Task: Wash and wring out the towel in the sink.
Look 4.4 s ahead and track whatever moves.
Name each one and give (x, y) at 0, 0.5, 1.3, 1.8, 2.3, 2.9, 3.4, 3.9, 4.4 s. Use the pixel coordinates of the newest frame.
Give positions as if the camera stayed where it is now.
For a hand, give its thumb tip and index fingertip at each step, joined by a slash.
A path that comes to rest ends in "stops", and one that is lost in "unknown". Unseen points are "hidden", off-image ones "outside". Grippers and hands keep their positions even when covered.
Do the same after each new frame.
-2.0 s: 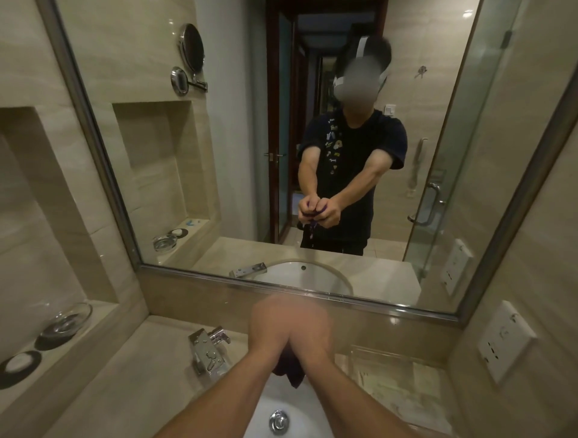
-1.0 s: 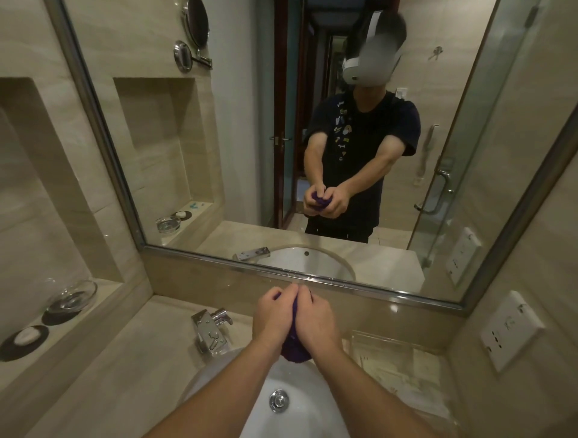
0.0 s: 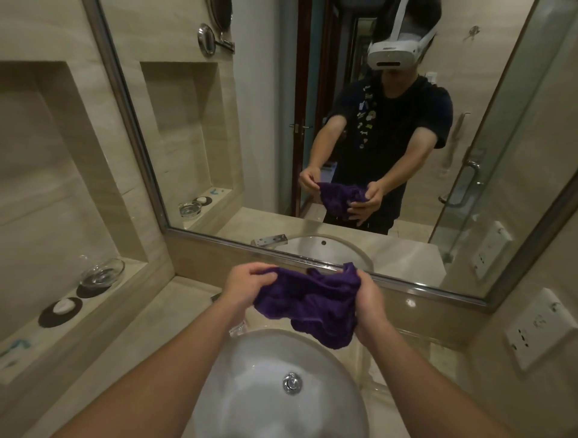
purple towel: (312, 303) (286, 284) (320, 224) (318, 159) (352, 116) (272, 118) (259, 142) (301, 154) (298, 108)
left hand: (275, 282)/(281, 270) (325, 190)/(331, 184) (267, 149)/(267, 147) (312, 226)/(313, 207) (271, 97)/(284, 55) outside outside (201, 110)/(214, 86) (281, 43)/(281, 19)
right hand: (346, 272)/(333, 280) (290, 237)/(302, 219) (310, 114)/(324, 121) (331, 26)/(333, 43) (380, 85)/(413, 110) (255, 208)/(262, 188) (256, 232)/(261, 224) (393, 165)/(383, 155) (308, 32)/(333, 13)

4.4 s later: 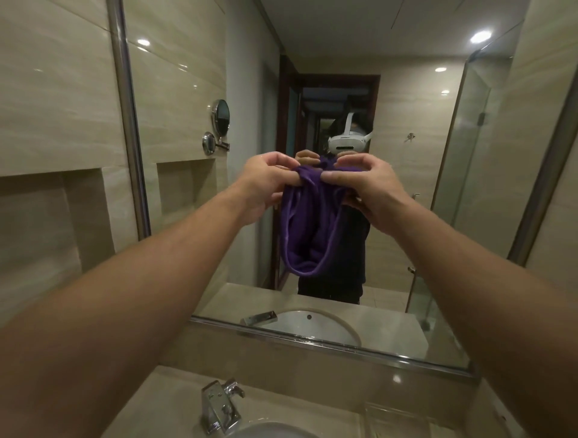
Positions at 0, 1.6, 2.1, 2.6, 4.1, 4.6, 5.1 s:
purple towel: (312, 221) (342, 365) (291, 356) (287, 322) hidden (312, 332) (305, 346)
left hand: (301, 181)/(301, 168) (346, 368)/(337, 365) (300, 330)/(283, 336) (263, 309)/(279, 323) unknown

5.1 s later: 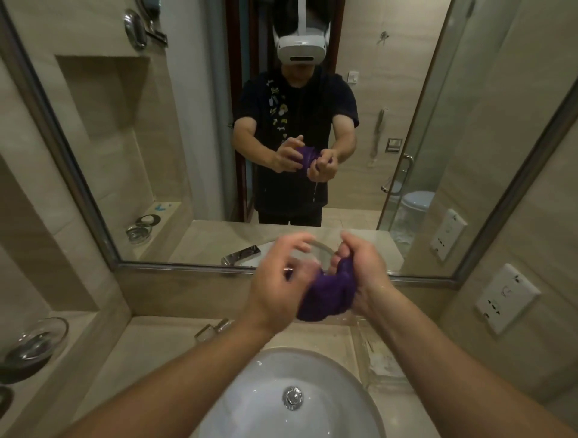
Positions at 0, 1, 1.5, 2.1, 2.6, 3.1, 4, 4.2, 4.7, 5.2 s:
purple towel: (327, 293) (395, 270) (371, 280) (314, 246) (315, 310) (305, 280) (378, 262) (361, 269) (380, 221) (363, 238)
left hand: (319, 257)/(320, 245) (426, 243)/(400, 261) (379, 269)/(365, 278) (285, 222)/(278, 217) (320, 228)/(320, 220) (382, 238)/(378, 210) (411, 193)/(415, 190) (409, 148)/(410, 135) (368, 129)/(366, 128) (315, 188)/(329, 150)
right hand: (343, 226)/(346, 246) (375, 236)/(367, 238) unknown

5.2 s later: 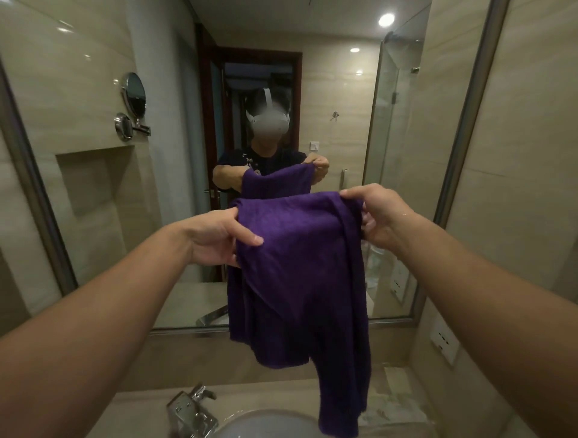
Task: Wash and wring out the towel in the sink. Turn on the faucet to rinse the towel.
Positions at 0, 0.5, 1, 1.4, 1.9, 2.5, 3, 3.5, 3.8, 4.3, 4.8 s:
purple towel: (304, 284) (294, 271) (283, 295) (276, 294) (279, 315) (288, 404) outside outside outside outside outside
left hand: (262, 249)/(274, 219) (219, 234)/(230, 207) (195, 216)/(190, 198) (189, 235)/(204, 210) (195, 272)/(204, 258) (201, 373)/(202, 367) outside outside outside outside outside
right hand: (337, 198)/(336, 198) (359, 203)/(355, 184) (363, 204)/(360, 184) (356, 225)/(346, 215) (344, 238)/(347, 243) (309, 305)/(308, 307) (266, 406)/(265, 408) (218, 408)/(205, 412) (216, 392)/(205, 399) outside outside

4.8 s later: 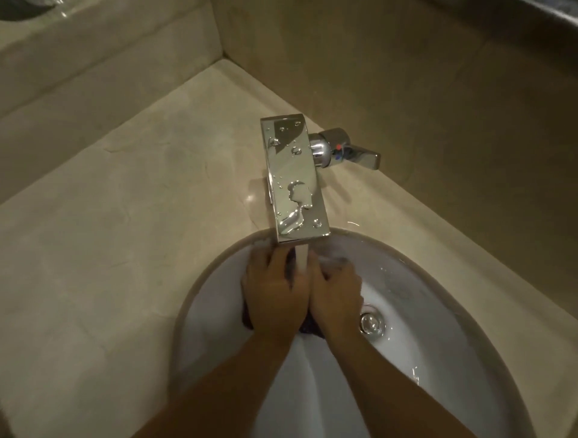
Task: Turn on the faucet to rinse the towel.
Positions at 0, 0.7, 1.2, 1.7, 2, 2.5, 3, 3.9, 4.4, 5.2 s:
purple towel: (305, 312) (288, 297) (312, 293) (298, 296) (310, 291) (319, 300) (315, 294) (308, 289) (313, 287) (295, 287)
left hand: (297, 257)/(293, 252) (302, 272)/(295, 272) (299, 267)/(299, 254) (314, 276)/(301, 274) (318, 262)/(305, 271) (310, 260)/(307, 275) (314, 270)/(308, 281) (309, 276)/(300, 274) (324, 259)/(315, 276) (301, 279)/(304, 277)
right hand: (310, 250)/(309, 280) (320, 258)/(315, 264) (339, 253)/(334, 258) (317, 275)/(310, 279) (329, 263)/(321, 270) (338, 260)/(328, 280) (340, 281)/(331, 282) (334, 278)/(332, 271) (332, 261)/(328, 280) (311, 272)/(315, 263)

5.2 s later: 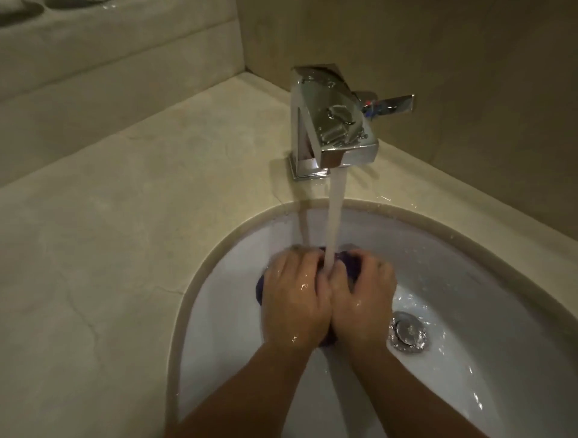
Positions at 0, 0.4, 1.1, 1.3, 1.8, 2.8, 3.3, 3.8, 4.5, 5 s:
purple towel: (321, 280) (321, 298) (334, 297) (325, 306) (328, 306) (328, 281) (349, 274) (342, 270) (338, 287) (331, 277)
left hand: (328, 265)/(330, 267) (335, 271)/(320, 273) (343, 234)/(344, 239) (345, 267)/(349, 274) (352, 253)/(339, 282) (322, 234)/(326, 241) (325, 223)/(338, 226) (332, 221)/(351, 233) (320, 226)/(325, 235) (324, 258)/(315, 261)
right hand: (338, 261)/(340, 255) (334, 267)/(335, 263) (348, 263)/(346, 265) (345, 276)/(344, 267) (356, 260)/(348, 277) (346, 231)/(331, 245) (360, 243)/(357, 220) (322, 258)/(340, 232) (337, 251)/(336, 258) (332, 259)/(320, 255)

